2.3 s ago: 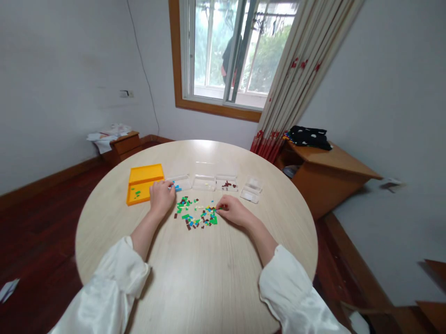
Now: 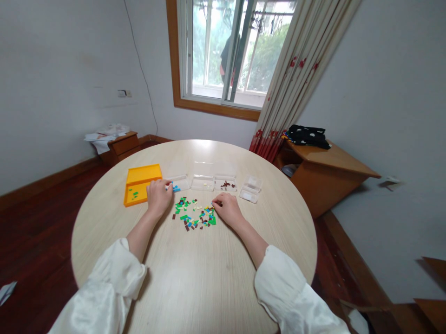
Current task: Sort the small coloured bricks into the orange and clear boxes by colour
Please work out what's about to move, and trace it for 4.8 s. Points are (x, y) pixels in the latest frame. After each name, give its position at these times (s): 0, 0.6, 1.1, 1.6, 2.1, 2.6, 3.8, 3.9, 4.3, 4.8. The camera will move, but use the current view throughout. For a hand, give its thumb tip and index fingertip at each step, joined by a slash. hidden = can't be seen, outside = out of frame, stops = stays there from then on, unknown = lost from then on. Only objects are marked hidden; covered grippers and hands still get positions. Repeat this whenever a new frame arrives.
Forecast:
small blue brick: (212, 202) (205, 201) (203, 203) (191, 193) (168, 187) (169, 188) hidden hidden hidden hidden
small blue brick: hidden hidden hidden hidden hidden (207, 210) (204, 200) (204, 201) (186, 187) (172, 184)
left hand: (171, 184)/(172, 184) (200, 201)/(202, 200) (202, 202)/(201, 205) (191, 192)/(191, 195) (172, 187)/(174, 187) (173, 186)/(174, 186) (207, 201)/(203, 211) (207, 201)/(204, 210) (186, 186)/(187, 191) (173, 185)/(173, 188)
right hand: (214, 203)/(211, 205) (207, 200)/(206, 203) (205, 201)/(204, 204) (208, 207)/(206, 208) (210, 212)/(208, 211) (209, 211)/(207, 210) (206, 201)/(204, 204) (206, 201)/(203, 204) (204, 209)/(203, 210) (202, 217)/(204, 215)

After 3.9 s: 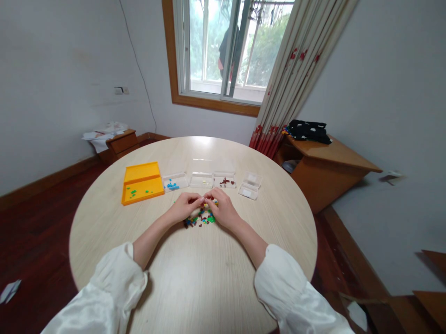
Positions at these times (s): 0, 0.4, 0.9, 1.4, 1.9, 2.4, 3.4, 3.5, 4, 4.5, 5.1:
small blue brick: (204, 199) (185, 185) (171, 183) hidden hidden hidden hidden hidden hidden hidden hidden
small blue brick: hidden (201, 213) (201, 213) (201, 210) (201, 206) (189, 188) hidden hidden hidden hidden hidden
small blue brick: hidden hidden hidden hidden hidden hidden (191, 221) (193, 219) (201, 202) (178, 182) hidden
left hand: (207, 199)/(204, 208) (186, 184)/(187, 189) (172, 183)/(173, 186) (181, 185)/(181, 187) (201, 208)/(201, 208) (188, 190)/(189, 191) (179, 184)/(178, 186) (182, 184)/(181, 189) (202, 199)/(200, 207) (177, 181)/(178, 183) (172, 184)/(173, 182)
right hand: (206, 199)/(203, 202) (204, 207)/(203, 208) (202, 215)/(204, 213) (203, 213)/(203, 213) (203, 207)/(204, 209) (203, 205)/(202, 206) (193, 221)/(192, 224) (194, 218)/(193, 220) (202, 201)/(199, 203) (195, 210)/(192, 209) (193, 217)/(189, 220)

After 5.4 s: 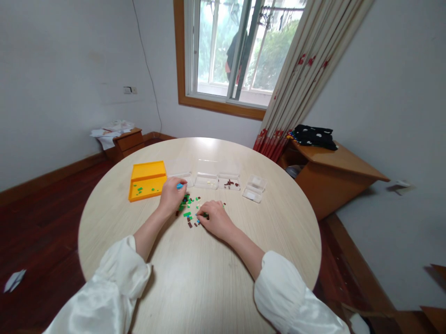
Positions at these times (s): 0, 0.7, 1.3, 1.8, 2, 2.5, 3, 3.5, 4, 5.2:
small blue brick: (197, 216) (198, 214) (204, 205) (205, 202) (203, 198) (175, 181) hidden hidden hidden hidden
left hand: (185, 185)/(187, 185) (191, 187)/(192, 190) (202, 196)/(199, 202) (205, 203)/(205, 207) (200, 198)/(200, 201) (176, 182)/(175, 184) (187, 197)/(188, 201) (183, 199)/(184, 204) (184, 197)/(185, 201) (184, 199)/(183, 199)
right hand: (200, 216)/(197, 219) (202, 217)/(199, 217) (207, 204)/(207, 207) (208, 202)/(207, 205) (209, 201)/(207, 201) (207, 206)/(204, 202) stops

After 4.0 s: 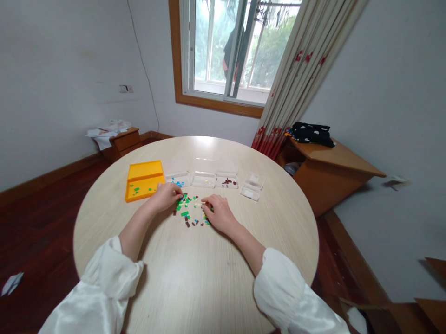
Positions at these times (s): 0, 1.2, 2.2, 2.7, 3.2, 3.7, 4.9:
small blue brick: hidden hidden hidden hidden (183, 199) (183, 194) (172, 180)
left hand: (181, 195)/(182, 200) (181, 198)/(180, 198) (181, 197)/(181, 202) (181, 199)/(182, 202) (181, 199)/(182, 201) (180, 197)/(182, 198) (171, 182)/(174, 181)

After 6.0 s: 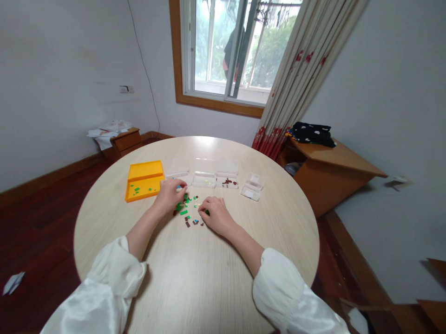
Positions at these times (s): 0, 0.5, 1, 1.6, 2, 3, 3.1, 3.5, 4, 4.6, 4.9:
small blue brick: hidden hidden hidden hidden (209, 204) (205, 198) (205, 198) (186, 184) (175, 183) hidden hidden
left hand: (185, 187)/(187, 188) (198, 204)/(197, 207) (195, 201)/(195, 204) (195, 200)/(195, 202) (195, 200)/(194, 202) (203, 200)/(202, 202) (203, 200)/(203, 202) (186, 186)/(187, 187) (175, 183)/(175, 186) stops
right hand: (201, 211)/(198, 214) (204, 205)/(202, 208) (211, 200)/(208, 202) (213, 201)/(210, 202) (211, 206)/(209, 207) (205, 198)/(204, 200) (205, 198)/(204, 201) (218, 196)/(215, 197) (221, 201)/(215, 202) (222, 202)/(219, 205) (222, 198)/(219, 201)

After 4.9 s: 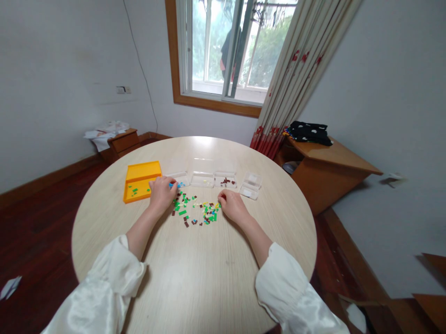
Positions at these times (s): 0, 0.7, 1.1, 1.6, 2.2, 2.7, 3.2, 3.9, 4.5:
small blue brick: hidden (215, 197) (204, 200) (203, 199) (198, 194) (200, 196) (172, 183) hidden hidden
small blue brick: hidden hidden hidden hidden (211, 211) (209, 205) (210, 205) (206, 196) (196, 191)
left hand: (176, 183)/(177, 186) (186, 187)/(186, 189) (202, 200)/(202, 200) (202, 200)/(202, 202) (197, 196)/(197, 197) (199, 198)/(198, 200) (173, 183)/(173, 186) (203, 199)/(205, 198) (199, 194)/(199, 196)
right hand: (221, 198)/(217, 200) (217, 197)/(213, 199) (205, 200)/(206, 200) (205, 200)/(206, 199) (215, 212)/(212, 215) (213, 207)/(210, 208) (213, 207)/(210, 207) (207, 197)/(206, 198) (206, 195)/(203, 196)

